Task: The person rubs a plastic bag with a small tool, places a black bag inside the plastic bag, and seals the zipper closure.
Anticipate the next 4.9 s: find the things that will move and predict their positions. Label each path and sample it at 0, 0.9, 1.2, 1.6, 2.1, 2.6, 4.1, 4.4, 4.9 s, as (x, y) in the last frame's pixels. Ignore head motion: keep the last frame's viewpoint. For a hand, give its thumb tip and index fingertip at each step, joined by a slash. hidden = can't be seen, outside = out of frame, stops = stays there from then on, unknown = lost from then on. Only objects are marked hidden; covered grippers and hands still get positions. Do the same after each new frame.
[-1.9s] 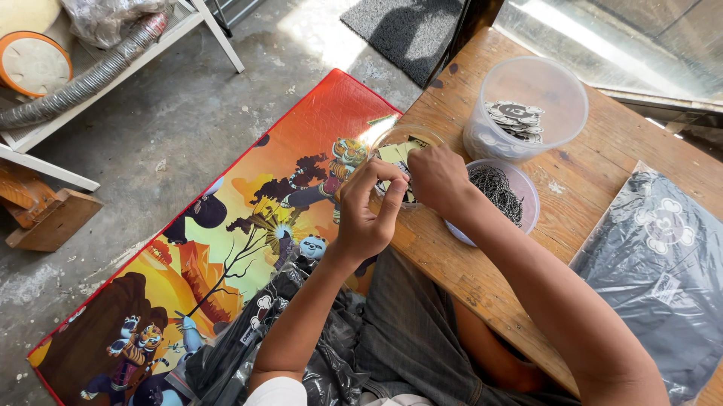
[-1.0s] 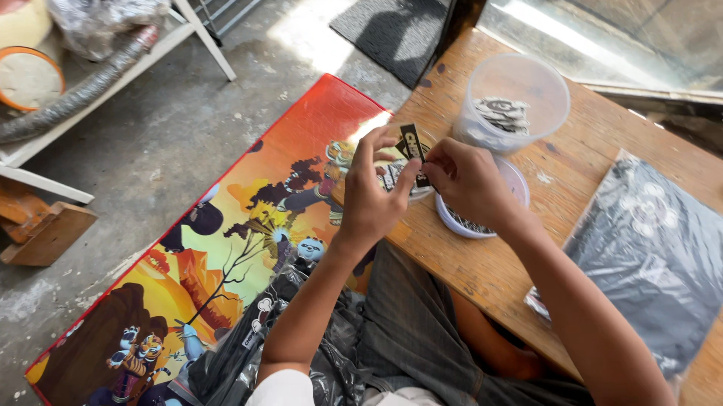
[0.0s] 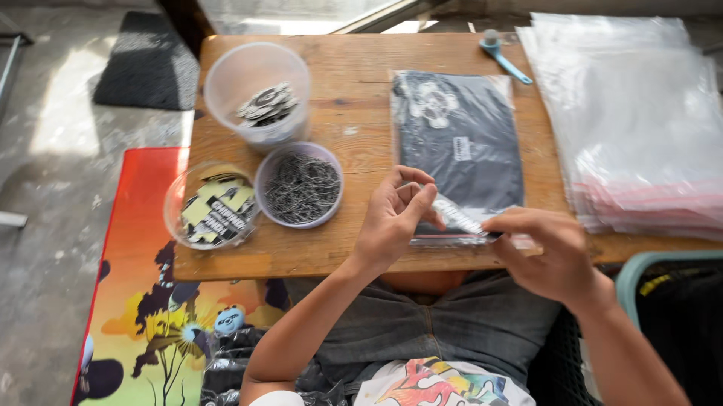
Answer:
clear zip bag with folded black fabric item: (458, 156) (474, 133) (473, 135) (472, 127) (463, 137) stops
black rectangular CHIPIND sticker: (458, 217) (501, 226) (480, 182) (455, 130) (463, 128) stops
left hand: (433, 195)/(433, 187) (466, 202)/(456, 206) (471, 199)/(460, 205) (471, 189)/(471, 176) (458, 214)/(457, 208) (453, 221)/(452, 211) (494, 204)/(487, 208) stops
right hand: (491, 234)/(483, 232) (508, 267)/(506, 241) (481, 251)/(484, 208) (458, 179)/(447, 168) (555, 225)/(551, 216) (552, 210)/(550, 212) (534, 206)/(537, 210) (539, 206)/(537, 212) (533, 207)/(531, 210)

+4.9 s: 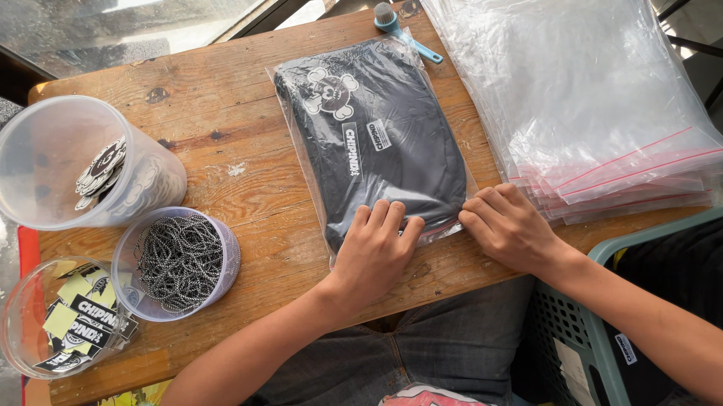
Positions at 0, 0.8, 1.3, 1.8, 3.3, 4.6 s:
left hand: (410, 233)/(405, 238) (409, 232)/(406, 234) (407, 232)/(407, 232) (402, 245)/(409, 232) stops
right hand: (464, 221)/(463, 224) (459, 225)/(461, 226) (461, 222)/(458, 225) (456, 224)/(455, 223) (449, 225)/(456, 223) (447, 228)/(446, 228)

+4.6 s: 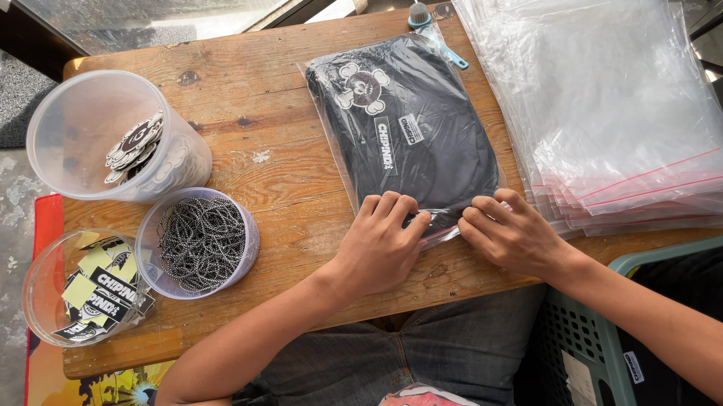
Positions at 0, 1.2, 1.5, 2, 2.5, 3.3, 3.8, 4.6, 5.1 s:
right hand: (469, 229)/(466, 229) (459, 232)/(458, 231) (449, 232)/(455, 230) (453, 231)/(452, 229) (451, 231)/(451, 228) (448, 236)/(443, 234) (444, 237)/(439, 235) (449, 234)/(445, 234) (448, 237)/(438, 238)

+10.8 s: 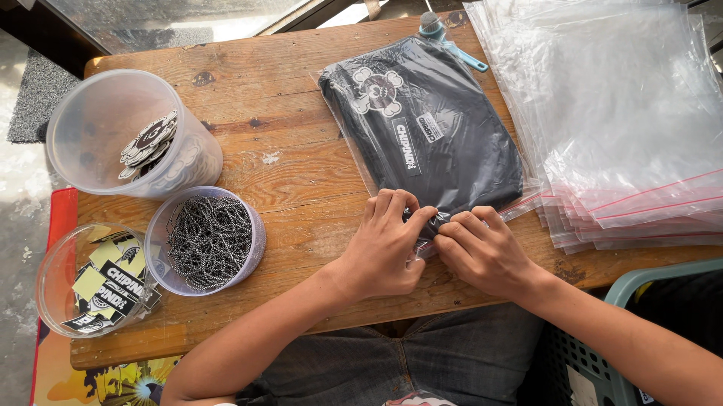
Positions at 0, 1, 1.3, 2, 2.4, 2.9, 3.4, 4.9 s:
clear zip bag with folded black fabric item: (423, 140) (422, 137) (423, 138) (424, 139) (423, 139) (422, 143) (421, 144) (406, 183)
black rectangular CHIPIND sticker: (407, 147) (407, 147) (407, 147) (407, 147) (407, 147) (407, 147) (407, 147) (382, 167)
left hand: (411, 267)/(433, 221) (408, 269)/(432, 219) (409, 269)/(433, 219) (410, 270)/(434, 219) (411, 271)/(434, 218) (406, 243)/(435, 215) (404, 234)/(428, 220) (431, 246)/(399, 247)
right hand: (436, 249)/(436, 247) (445, 243)/(446, 244) (438, 246)/(437, 245) (437, 248)/(434, 249) (430, 247)/(429, 246) (428, 253)/(426, 252) (424, 253)/(422, 250) (417, 95)/(440, 98)

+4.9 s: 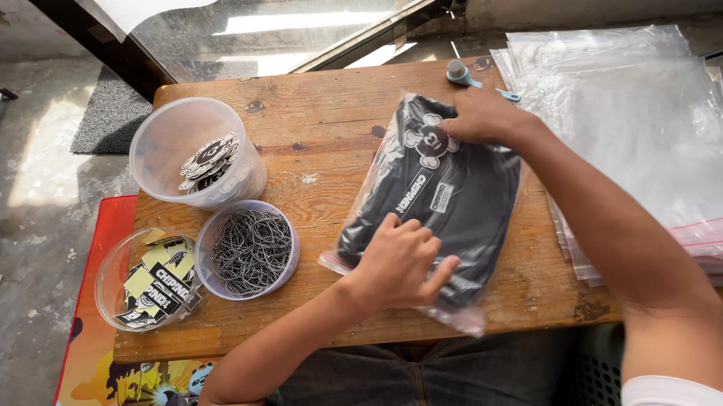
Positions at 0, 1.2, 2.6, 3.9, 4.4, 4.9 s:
clear zip bag with folded black fabric item: (435, 209) (446, 245) (445, 255) (452, 259) stops
left hand: (459, 268)/(427, 268) (419, 237)/(424, 244) (436, 243)/(442, 195) (442, 220)/(459, 194) (443, 222)/(457, 193) (450, 210)/(462, 180)
right hand: (447, 129)/(468, 133) (439, 274)/(461, 208) (420, 305)/(452, 228) (432, 317)/(449, 254) (421, 298)/(446, 227) (427, 296)/(458, 224)

